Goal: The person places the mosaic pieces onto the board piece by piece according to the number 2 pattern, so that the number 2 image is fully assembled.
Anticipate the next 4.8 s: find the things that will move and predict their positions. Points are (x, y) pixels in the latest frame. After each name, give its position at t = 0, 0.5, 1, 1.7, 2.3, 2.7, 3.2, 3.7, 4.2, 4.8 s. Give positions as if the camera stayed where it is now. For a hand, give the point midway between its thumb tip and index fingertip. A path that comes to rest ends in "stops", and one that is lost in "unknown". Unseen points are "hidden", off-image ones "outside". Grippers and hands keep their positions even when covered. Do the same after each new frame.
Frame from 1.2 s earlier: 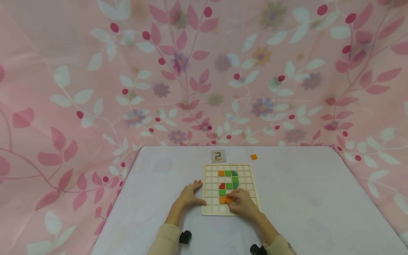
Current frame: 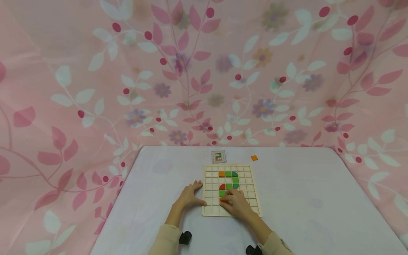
orange square mosaic tile: (254, 158) (254, 158) (254, 158) (254, 158) (254, 158) (254, 158) (254, 158) (253, 158) (256, 162) (260, 167)
right hand: (218, 204) (222, 204) (225, 204) (227, 204) (225, 203) (231, 203) (251, 173) (254, 159) (254, 162) (261, 169)

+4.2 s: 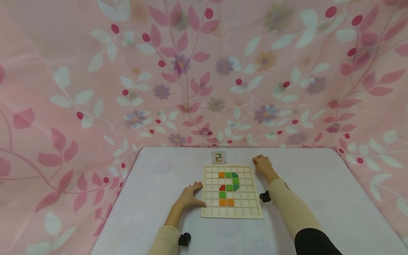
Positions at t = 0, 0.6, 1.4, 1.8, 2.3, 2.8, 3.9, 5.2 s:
orange square mosaic tile: (257, 163) (260, 168) (249, 183) (240, 193) (236, 203) hidden hidden (238, 203)
right hand: (254, 163) (261, 170) (248, 184) (240, 195) (234, 204) (229, 208) (229, 205) (234, 207)

